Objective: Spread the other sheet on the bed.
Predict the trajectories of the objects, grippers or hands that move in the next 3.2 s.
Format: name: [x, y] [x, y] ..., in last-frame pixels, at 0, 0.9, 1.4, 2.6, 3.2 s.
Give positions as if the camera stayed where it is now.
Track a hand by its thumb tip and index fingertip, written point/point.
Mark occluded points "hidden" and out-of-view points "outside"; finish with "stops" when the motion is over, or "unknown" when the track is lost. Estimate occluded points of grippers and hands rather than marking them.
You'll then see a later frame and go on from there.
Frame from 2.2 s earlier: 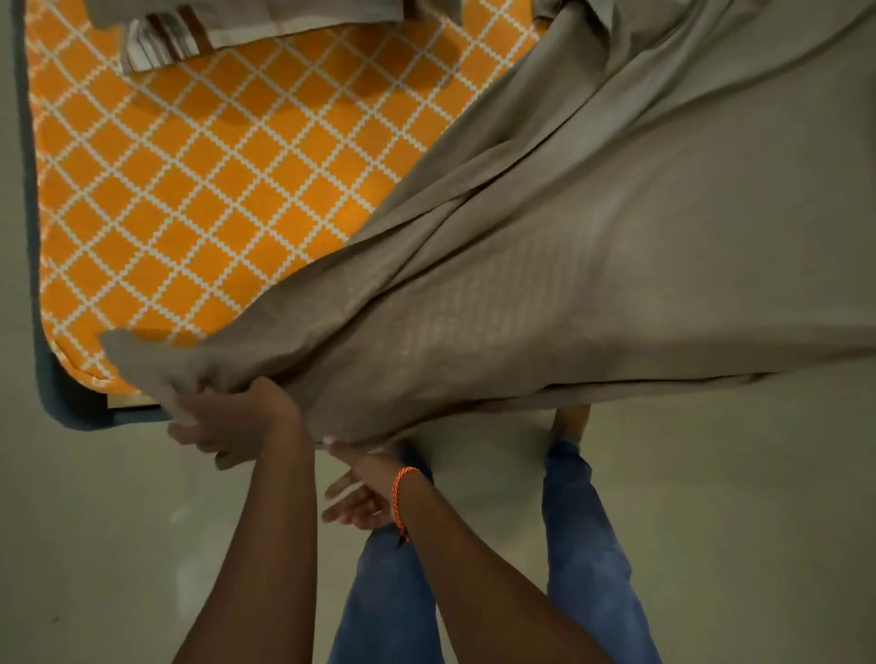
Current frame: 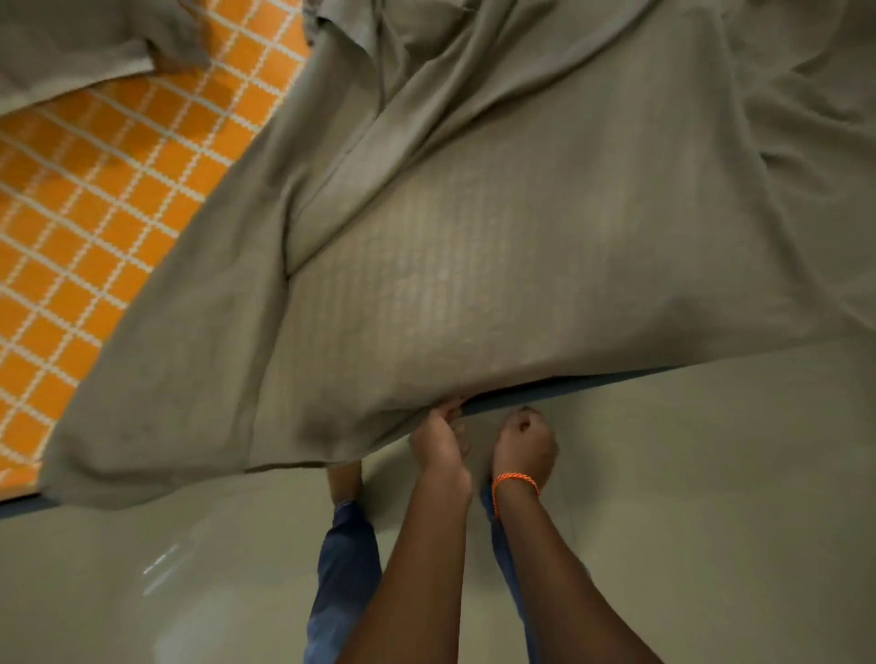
grey-brown bed sheet: [520, 219] [283, 225] [120, 216] outside outside
left hand: [451, 411]/[462, 398] [96, 349]/[135, 349] outside outside outside
right hand: [518, 416]/[508, 426] [136, 363]/[153, 391] outside outside outside

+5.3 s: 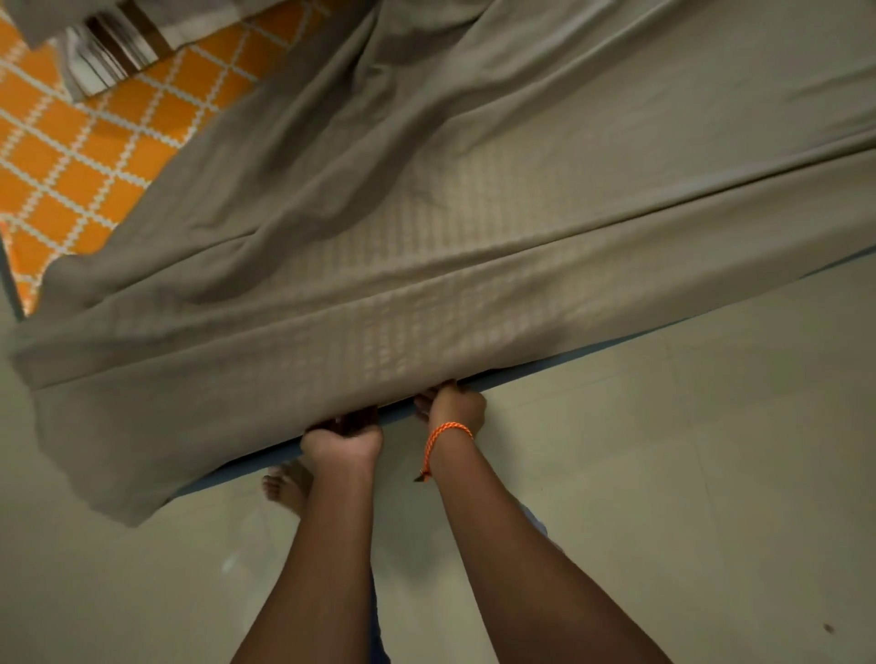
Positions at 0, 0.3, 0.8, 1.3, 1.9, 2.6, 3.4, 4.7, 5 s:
grey-brown bed sheet: [506, 205] [461, 209] [396, 229] [341, 248] [316, 240] [405, 168] [244, 125] [0, 43] outside
left hand: [329, 413]/[341, 406] [309, 427]/[321, 414] [105, 493]/[86, 485] [76, 423]/[123, 409] [56, 429]/[106, 432] [176, 254]/[184, 238] [25, 154]/[37, 163] outside outside
right hand: [438, 388]/[423, 386] [415, 402]/[394, 410] [293, 466]/[271, 482] [153, 464]/[135, 484] [139, 420]/[140, 443] [203, 268]/[188, 264] [94, 189]/[85, 93] outside outside

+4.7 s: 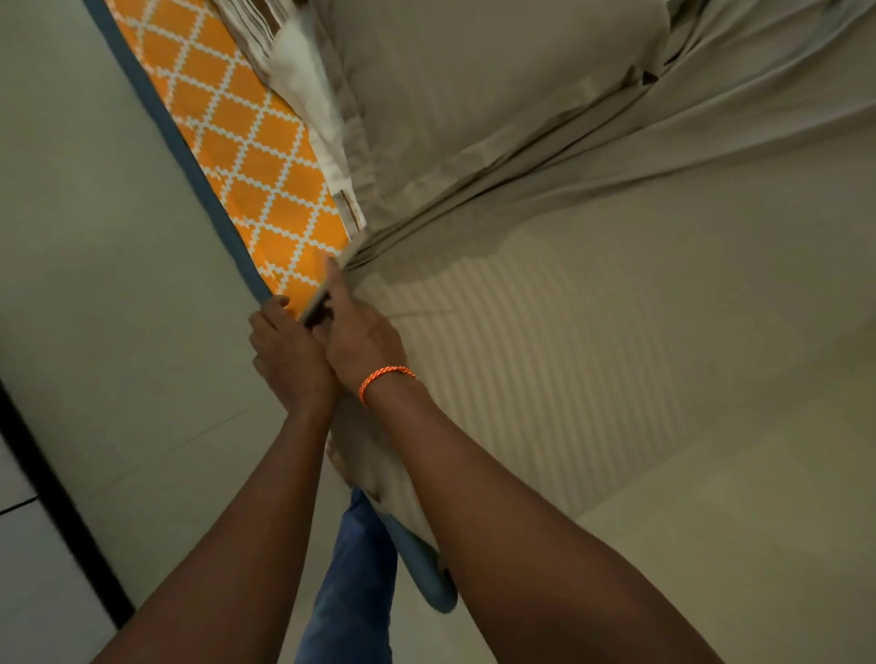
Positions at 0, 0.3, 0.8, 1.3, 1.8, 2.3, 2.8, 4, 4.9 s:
grey-brown bed sheet: [616, 288] [633, 258] outside stops
left hand: [310, 323]/[283, 309] [292, 357]/[294, 348] outside unknown
right hand: [318, 325]/[328, 254] [284, 360]/[275, 348] outside unknown

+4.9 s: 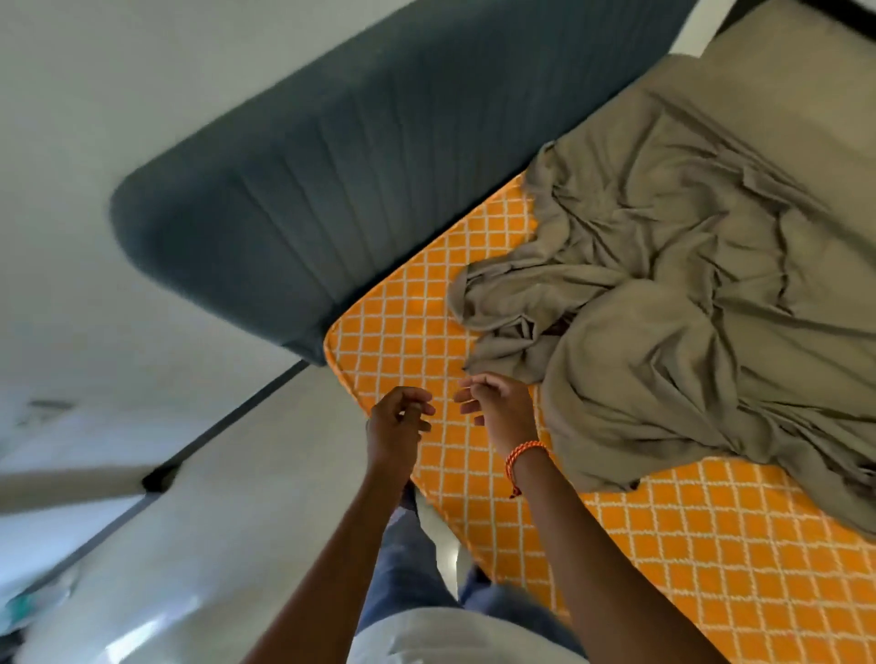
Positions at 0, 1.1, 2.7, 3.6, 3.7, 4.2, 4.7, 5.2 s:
grey-brown bed sheet: [698, 294] [657, 289] hidden [520, 330] [513, 335] [498, 338] [484, 334] [479, 338]
left hand: [412, 412]/[431, 404] [512, 270]/[511, 254] unknown
right hand: [478, 389]/[460, 389] [521, 246]/[542, 249] unknown

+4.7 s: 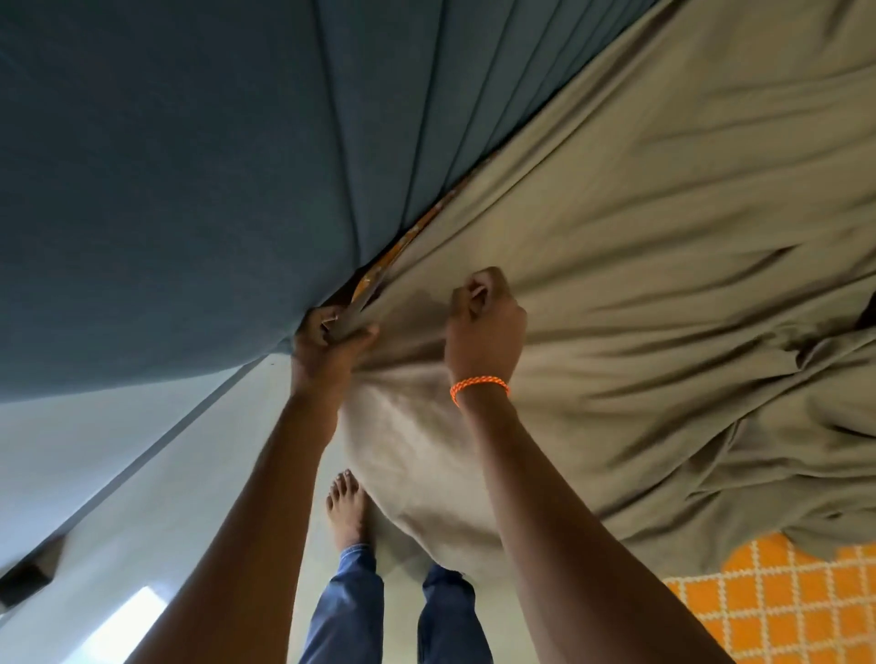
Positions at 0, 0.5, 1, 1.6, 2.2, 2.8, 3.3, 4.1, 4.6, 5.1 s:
grey-brown bed sheet: [650, 322] [620, 323] [631, 294] [618, 340] [612, 364] [668, 387] [723, 410] outside outside outside
left hand: [374, 323]/[350, 311] [302, 341]/[289, 325] unknown
right hand: [465, 294]/[463, 293] [375, 317]/[373, 276] [356, 302]/[366, 297] [449, 479]/[440, 427] [547, 499]/[543, 487] [753, 523]/[734, 532] [850, 547]/[804, 523] outside outside outside

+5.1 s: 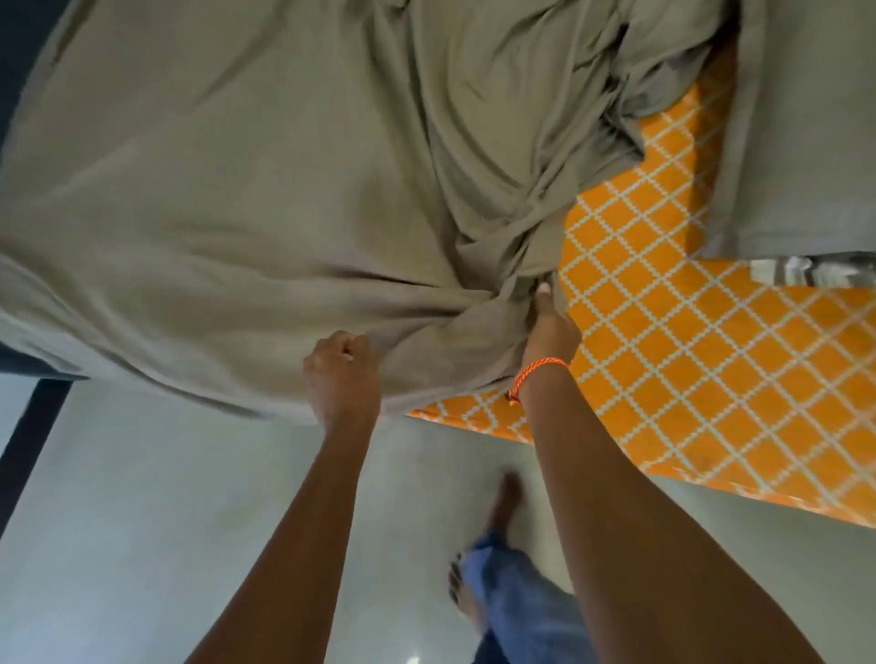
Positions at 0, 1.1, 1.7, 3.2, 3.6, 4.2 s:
grey-brown bed sheet: [328, 205] [476, 250] [536, 226] [392, 232] stops
left hand: [353, 343]/[368, 355] [606, 356]/[586, 338] [636, 322]/[642, 345] [244, 501]/[257, 488] [158, 392]/[163, 384] outside
right hand: [541, 286]/[528, 306] [661, 292]/[616, 315] [732, 265]/[687, 287] [310, 465]/[294, 473] [227, 407]/[216, 387] [28, 333]/[29, 336]

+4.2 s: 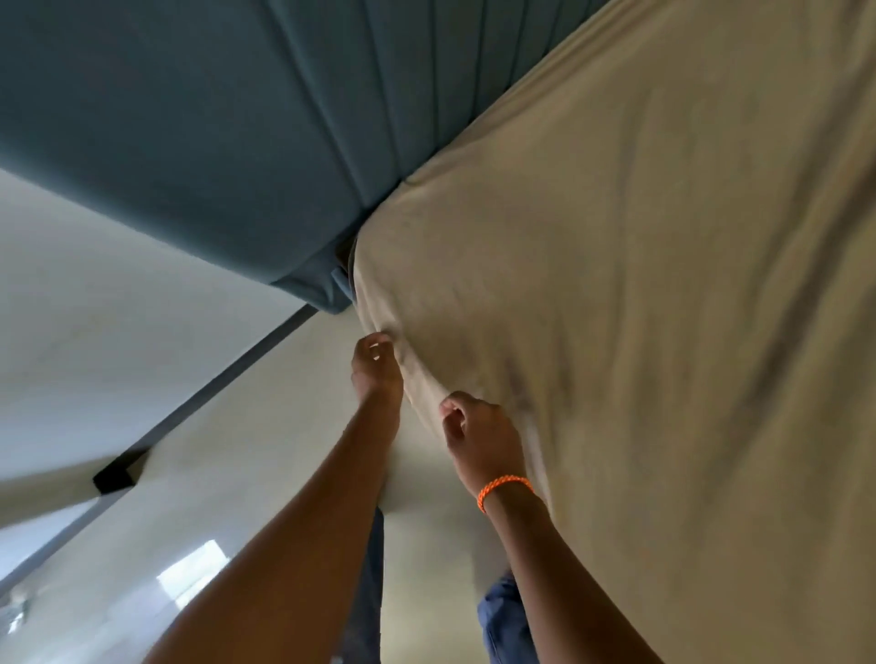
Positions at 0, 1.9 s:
grey-brown bed sheet: [650, 315] [557, 309]
left hand: [382, 341]/[391, 333] [358, 251]/[377, 251]
right hand: [449, 414]/[442, 411] [344, 366]/[346, 336]

